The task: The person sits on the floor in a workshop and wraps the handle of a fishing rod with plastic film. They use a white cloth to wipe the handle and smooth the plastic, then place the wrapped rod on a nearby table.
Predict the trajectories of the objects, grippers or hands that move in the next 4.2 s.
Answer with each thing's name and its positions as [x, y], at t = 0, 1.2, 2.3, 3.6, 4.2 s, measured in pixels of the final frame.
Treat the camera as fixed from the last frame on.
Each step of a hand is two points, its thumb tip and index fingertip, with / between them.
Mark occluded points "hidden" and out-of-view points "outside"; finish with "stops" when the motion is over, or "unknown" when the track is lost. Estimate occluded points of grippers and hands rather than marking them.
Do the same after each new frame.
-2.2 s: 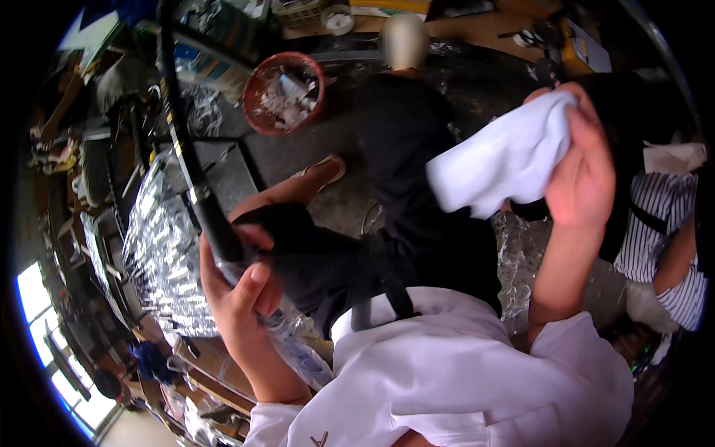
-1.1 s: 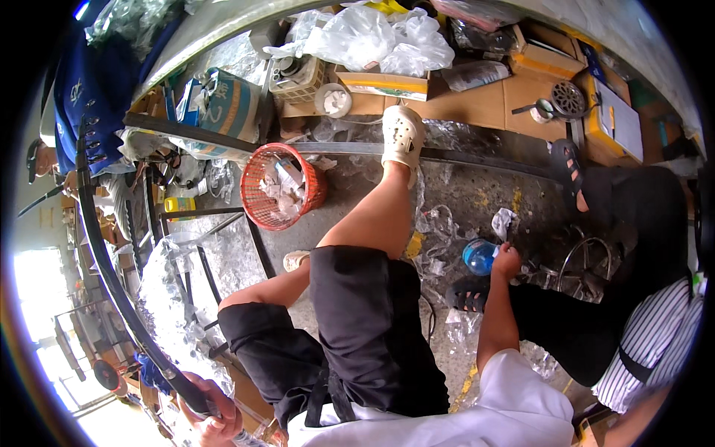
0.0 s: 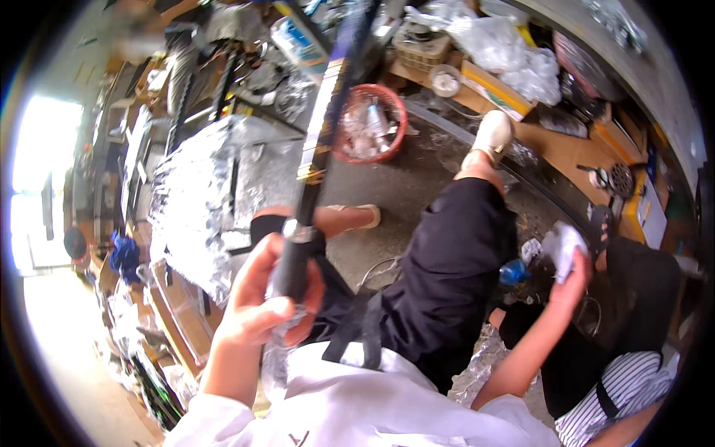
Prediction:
blue and black fishing rod in plastic sleeve: [298, 237] [264, 290] [291, 314] [288, 294] [183, 215]
white cloth: [565, 248] [255, 269] [281, 294] [238, 301] [292, 301]
left hand: [280, 307]/[297, 257] [244, 339]/[255, 315] [256, 357]/[272, 324] [258, 366]/[287, 326] [189, 311]/[214, 288]
right hand: [576, 251]/[577, 239] [277, 313]/[255, 308] [314, 332]/[296, 336] [252, 333]/[266, 289] [301, 267]/[299, 263]

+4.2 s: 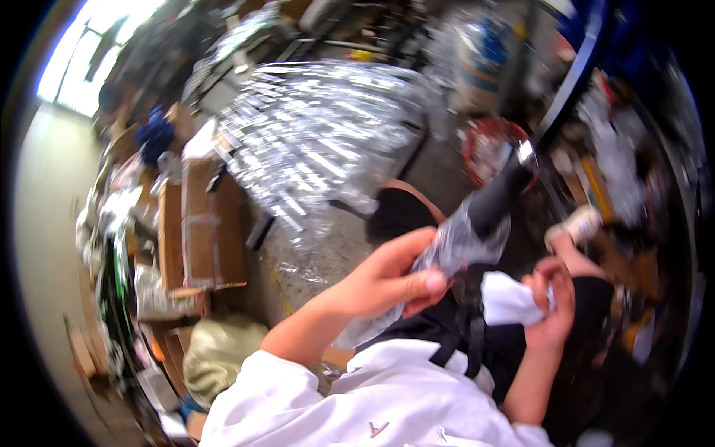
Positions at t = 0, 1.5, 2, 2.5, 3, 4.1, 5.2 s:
blue and black fishing rod in plastic sleeve: [516, 170] [253, 184] [248, 158] hidden hidden hidden hidden
white cloth: [512, 299] [508, 242] [690, 265] hidden hidden hidden hidden
left hand: [439, 280]/[456, 259] [252, 147]/[245, 152] [248, 144]/[242, 142] [346, 167]/[338, 152] [353, 210]/[350, 202] [419, 274]/[422, 259] [432, 260]/[436, 253]
right hand: [560, 277]/[541, 270] [532, 245]/[535, 239] unknown

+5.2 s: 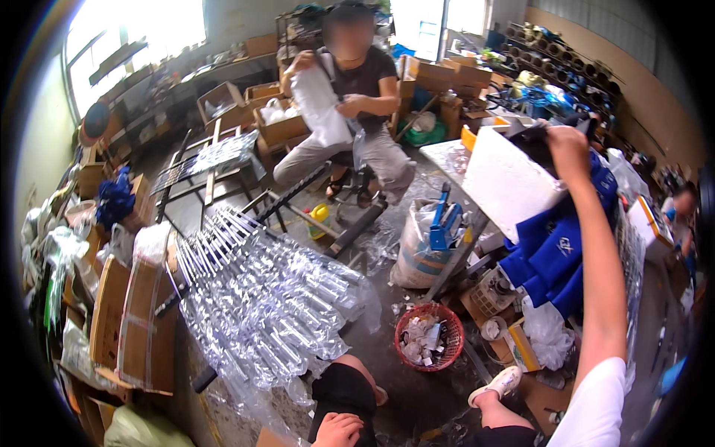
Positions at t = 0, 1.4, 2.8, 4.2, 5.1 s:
dark gray fabric sleeve: [536, 141] [450, 417] [445, 432] [548, 159] [548, 159]
left hand: [358, 433]/[361, 429] [493, 428]/[517, 388] [445, 406]/[459, 400] [463, 420]/[464, 420] unknown
right hand: [551, 135]/[550, 134] [443, 446]/[493, 399] [464, 443]/[478, 420] outside outside

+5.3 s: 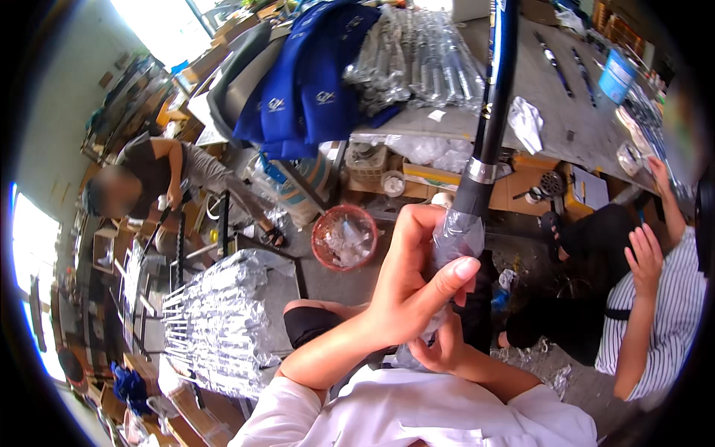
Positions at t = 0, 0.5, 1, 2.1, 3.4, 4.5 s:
white cloth: [526, 123] [526, 123] [526, 123] [526, 123] [417, 308] [415, 314]
blue and black fishing rod in plastic sleeve: [478, 181] [422, 237] [387, 256] [381, 197] [395, 287] [403, 299]
left hand: [467, 267]/[451, 228] [415, 309]/[433, 260] [387, 332]/[410, 269] [340, 299]/[320, 246] [373, 362]/[375, 299] [386, 376]/[371, 319]
right hand: [404, 339]/[413, 303] [381, 359]/[394, 332] [364, 372]/[378, 337] [500, 154]/[513, 133] [414, 300]/[421, 285] [424, 311]/[435, 296]

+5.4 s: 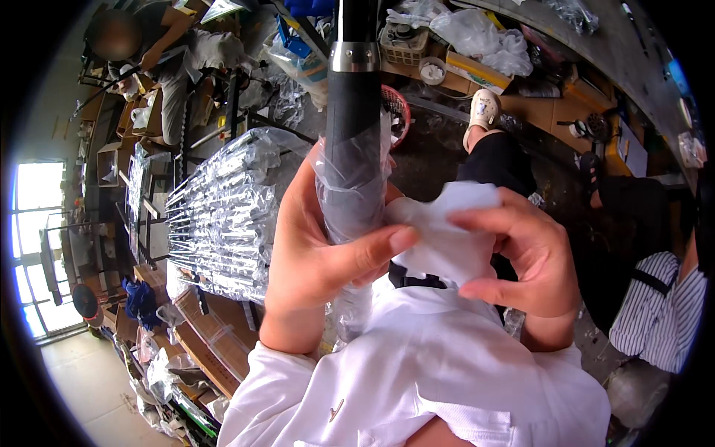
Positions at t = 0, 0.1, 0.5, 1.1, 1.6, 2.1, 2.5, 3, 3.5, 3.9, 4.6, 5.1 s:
white cloth: [445, 232] [432, 232] [504, 182] [482, 182] [491, 189] [478, 188] [512, 182] [443, 227] [389, 235] [440, 210] [430, 171] hidden
blue and black fishing rod in plastic sleeve: [354, 78] [358, 75] [453, 139] [508, 186] [512, 186] [507, 185] [465, 157] [439, 165] [167, 207] [202, 272] [217, 272] hidden
left hand: [417, 241]/[374, 147] [416, 225]/[371, 139] [412, 233]/[405, 181] [451, 275]/[450, 228] [460, 285]/[456, 234] [446, 280]/[460, 234] [376, 232]/[434, 230] [339, 268]/[388, 199] [219, 225]/[216, 218] [221, 250]/[209, 264] [218, 261]/[212, 267] [223, 246]/[216, 245]
right hand: [469, 296]/[466, 218] [464, 279]/[469, 244] [489, 185]/[513, 167] [496, 203]/[516, 175] [501, 218]/[530, 198] [494, 206]/[514, 204] [502, 177]/[510, 161] [400, 266]/[385, 204] [400, 175]/[391, 165] [445, 157]/[439, 161] [457, 139]/[464, 139] unknown

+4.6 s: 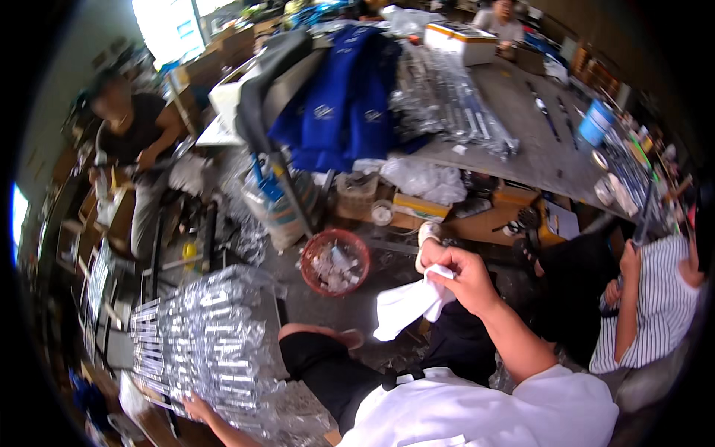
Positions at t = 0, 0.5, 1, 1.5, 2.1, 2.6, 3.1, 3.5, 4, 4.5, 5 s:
white cloth: [411, 302] [540, 135] [517, 138] stops
blue and black fishing rod in plastic sleeve: hidden hidden hidden [465, 103] [430, 55] [398, 46] [383, 52] [427, 114] [433, 208] [446, 223] [446, 226]
left hand: [189, 392]/[182, 397] [203, 378]/[195, 376] [250, 365]/[246, 361] [255, 364]/[249, 360] [342, 195]/[313, 157] [459, 230]/[439, 200] [471, 121]/[423, 88] [469, 275]/[418, 191] [453, 256]/[414, 204] [457, 284]/[419, 227] [465, 284]/[417, 231]
right hand: [428, 276]/[432, 275] [557, 110]/[559, 104] [463, 113]/[471, 110] [459, 120]/[471, 122] [452, 236]/[460, 228] [419, 286]/[429, 260] [407, 321]/[415, 304] [411, 320]/[415, 299] [446, 369]/[428, 353] [477, 285]/[464, 223] [460, 287]/[468, 226]

